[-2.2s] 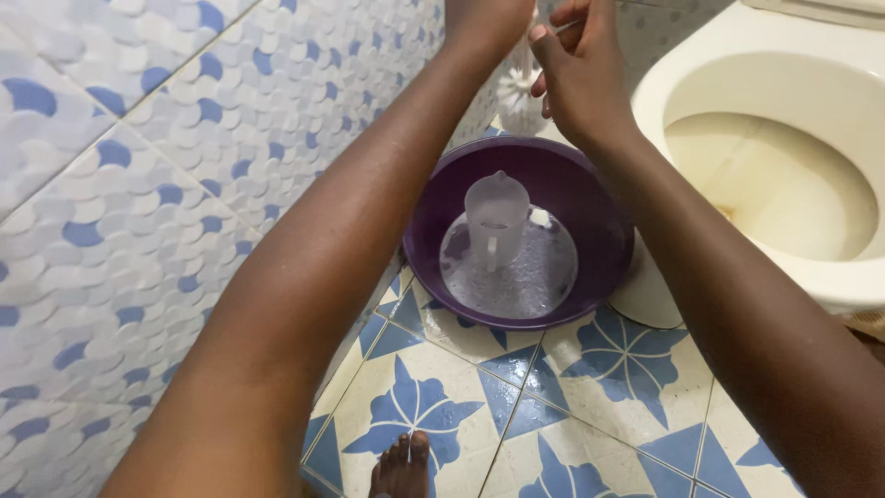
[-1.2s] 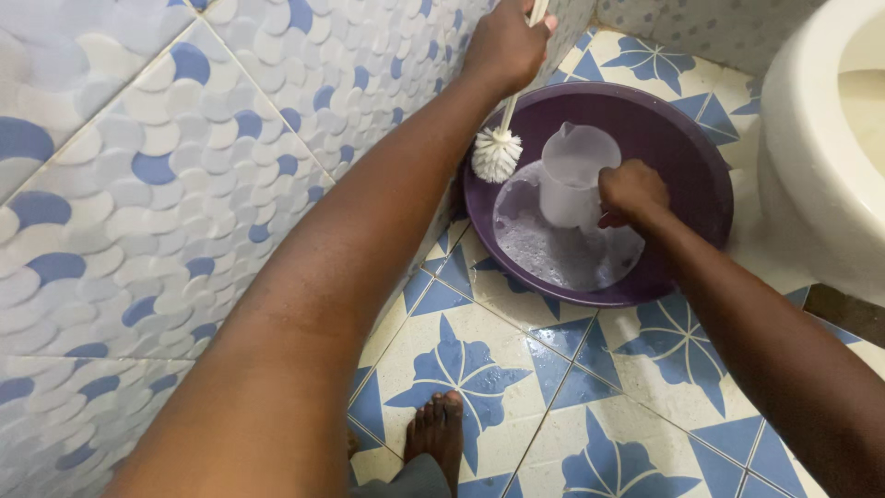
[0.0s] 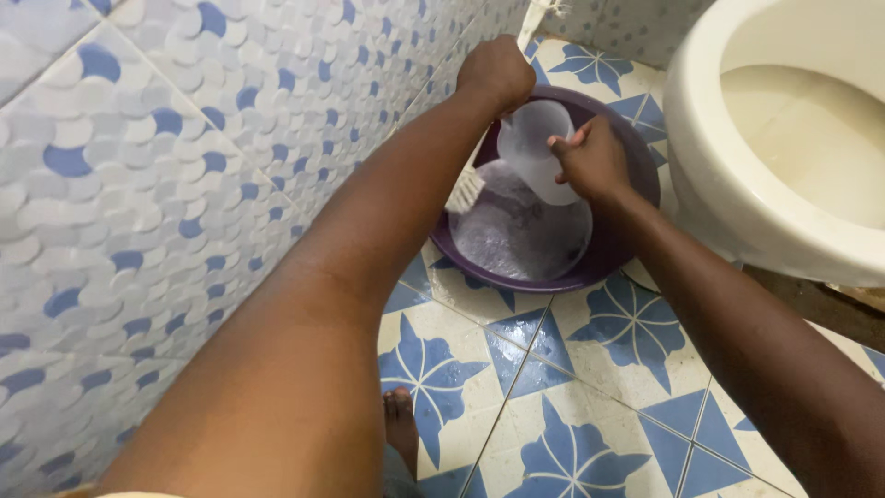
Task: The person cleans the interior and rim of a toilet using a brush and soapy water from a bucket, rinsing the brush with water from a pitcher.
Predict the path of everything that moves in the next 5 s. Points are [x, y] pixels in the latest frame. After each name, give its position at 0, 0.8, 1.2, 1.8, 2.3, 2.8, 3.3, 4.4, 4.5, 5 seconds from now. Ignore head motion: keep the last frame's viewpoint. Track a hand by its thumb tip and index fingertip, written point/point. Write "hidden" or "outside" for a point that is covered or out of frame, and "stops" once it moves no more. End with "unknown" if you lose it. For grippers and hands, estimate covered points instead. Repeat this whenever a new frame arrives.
white toilet brush: [498, 105] [533, 57] [550, 34] [533, 65] [548, 40] [532, 51] [528, 43] outside outside outside
translucent plastic pitcher: [541, 152] [556, 150] [539, 129] [522, 165] [572, 187] [539, 244] [520, 178] outside outside outside
purple plastic basin: [545, 190] [545, 190] [545, 190] [533, 182] [532, 156] [518, 178] [532, 200] [562, 244] stops
left hand: [518, 78]/[512, 76] outside [558, 37]/[558, 34] [543, 68]/[549, 53] [558, 48]/[558, 33] [539, 64]/[545, 41] [543, 60]/[549, 62] outside outside outside
right hand: [552, 141]/[578, 143] [571, 115]/[596, 126] [545, 117]/[579, 112] [510, 163]/[531, 125] [522, 211]/[513, 198] [455, 199]/[481, 182] [540, 141]/[557, 146] outside outside outside

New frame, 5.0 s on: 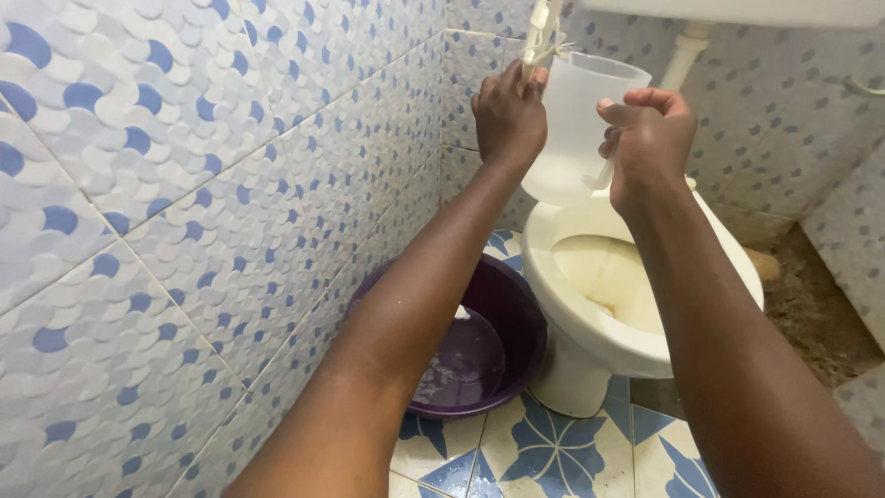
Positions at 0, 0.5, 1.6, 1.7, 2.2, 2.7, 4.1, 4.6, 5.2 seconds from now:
white toilet brush: [528, 75] [613, 85] [589, 171] [593, 171] [604, 144] [567, 130] hidden hidden [509, 158]
translucent plastic pitcher: [578, 127] [729, 164] [670, 155] [670, 154] [812, 136] [691, 125] [480, 193] [444, 205] [424, 225]
left hand: [542, 74]/[529, 69] [637, 53]/[624, 57] [608, 136]/[588, 149] [611, 138]/[592, 153] [624, 116]/[607, 128] [583, 115]/[574, 128] unknown
right hand: [606, 104]/[638, 93] [719, 115]/[729, 86] [653, 126]/[642, 110] [656, 124]/[641, 110] [696, 129]/[684, 127] [711, 71]/[713, 67] [523, 174]/[528, 174] [483, 203]/[486, 205] [455, 240]/[457, 236]

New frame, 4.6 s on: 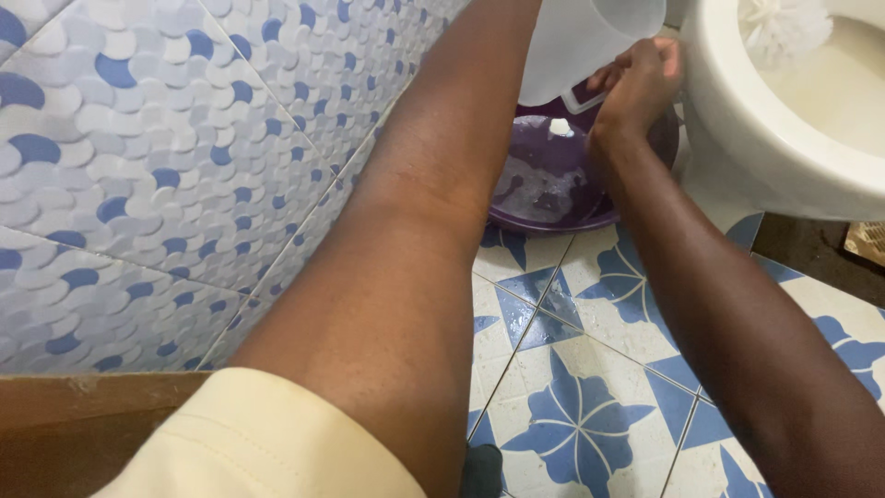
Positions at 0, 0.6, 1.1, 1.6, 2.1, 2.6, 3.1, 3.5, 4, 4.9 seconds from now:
translucent plastic pitcher: [581, 41] [545, 75] [549, 110] [550, 121] [620, 150] stops
right hand: [632, 49]/[636, 53] [577, 102]/[581, 97] [577, 129]/[579, 121] [570, 121]/[574, 117] outside outside outside outside outside outside

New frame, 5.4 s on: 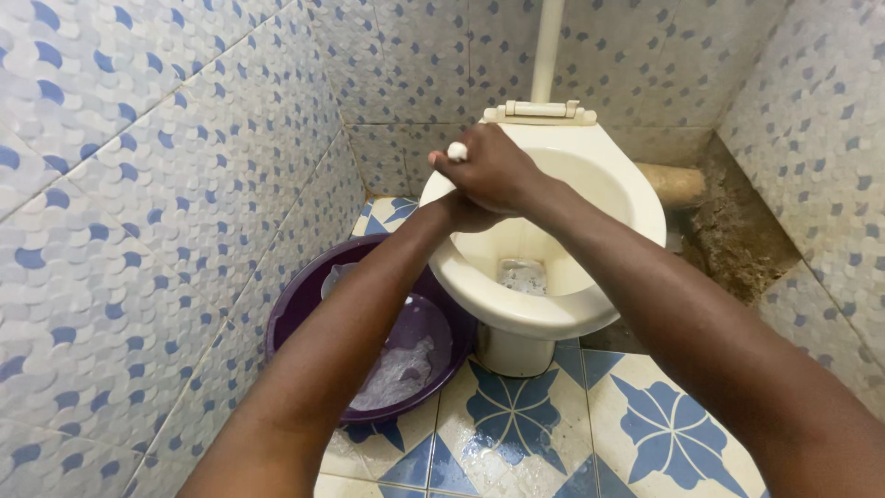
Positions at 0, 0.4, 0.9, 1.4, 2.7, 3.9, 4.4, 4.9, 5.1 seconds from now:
white toilet brush: [460, 155] [540, 165] [560, 199] [554, 183] [558, 151] [562, 185] [569, 168] [561, 173] [567, 161]
left hand: [524, 197]/[537, 178] [548, 136]/[549, 177] [569, 152]/[578, 189] [577, 146]/[583, 178] [558, 175]/[556, 177] [573, 173]/[569, 174] [566, 161]/[563, 164] stops
right hand: [437, 151]/[470, 167] [587, 23]/[584, 54] unknown

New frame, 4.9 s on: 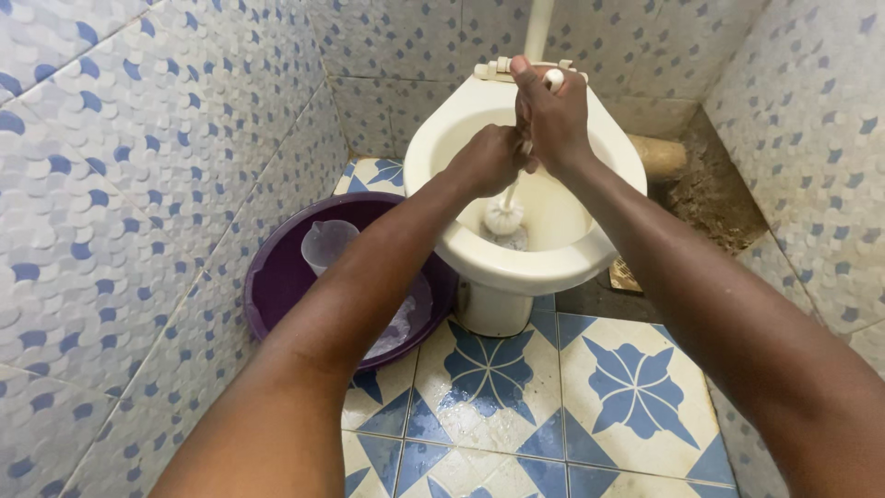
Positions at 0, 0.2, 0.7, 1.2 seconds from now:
white toilet brush: [524, 158] [530, 145] [521, 156] [526, 118]
left hand: [530, 147]/[524, 152] [528, 141]/[525, 149] [523, 147]/[516, 146] [525, 136]/[529, 132]
right hand: [518, 59]/[532, 109] [531, 48]/[540, 102] [467, 70]/[503, 109] outside/[541, 51]

